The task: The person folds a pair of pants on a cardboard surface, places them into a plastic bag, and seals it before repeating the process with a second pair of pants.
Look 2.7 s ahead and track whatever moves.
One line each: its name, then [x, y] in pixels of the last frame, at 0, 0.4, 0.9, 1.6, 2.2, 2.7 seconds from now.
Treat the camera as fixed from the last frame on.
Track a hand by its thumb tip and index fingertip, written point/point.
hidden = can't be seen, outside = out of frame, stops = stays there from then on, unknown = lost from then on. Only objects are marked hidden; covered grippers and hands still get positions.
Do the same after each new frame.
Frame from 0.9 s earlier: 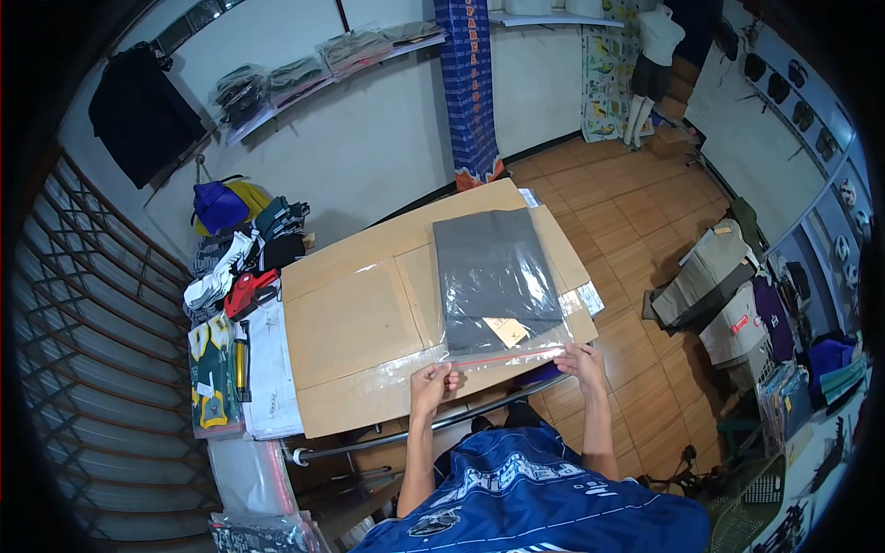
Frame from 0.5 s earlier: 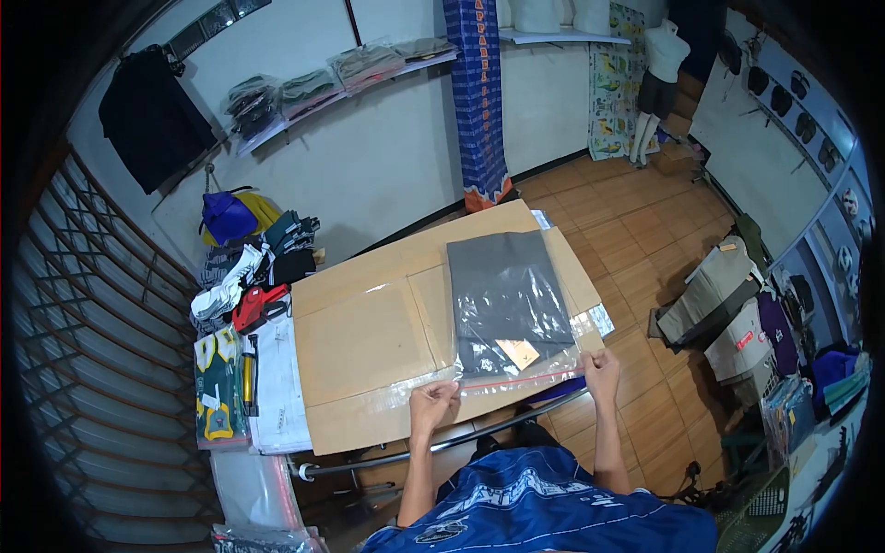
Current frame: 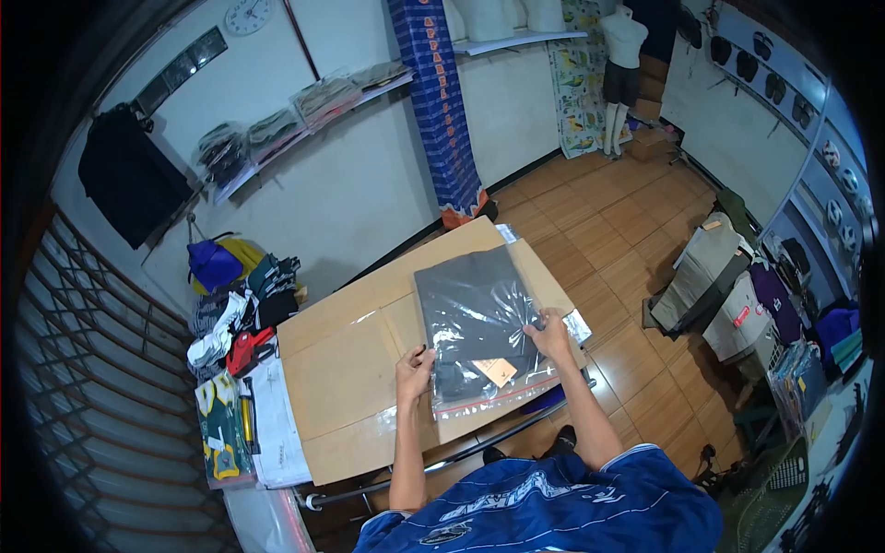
gray pants in clear plastic bag: [480, 328] [555, 350] [673, 327] [646, 216] [555, 147] [485, 100]
left hand: [434, 352]/[424, 348] [520, 349]/[518, 351] [654, 320]/[647, 315] [626, 209]/[621, 208] [538, 150]/[536, 148] [469, 104]/[466, 104]
right hand: [525, 328]/[543, 311] [600, 355]/[594, 327] [703, 316]/[695, 314] [670, 209]/[665, 207] [574, 138]/[569, 137] [500, 92]/[492, 90]

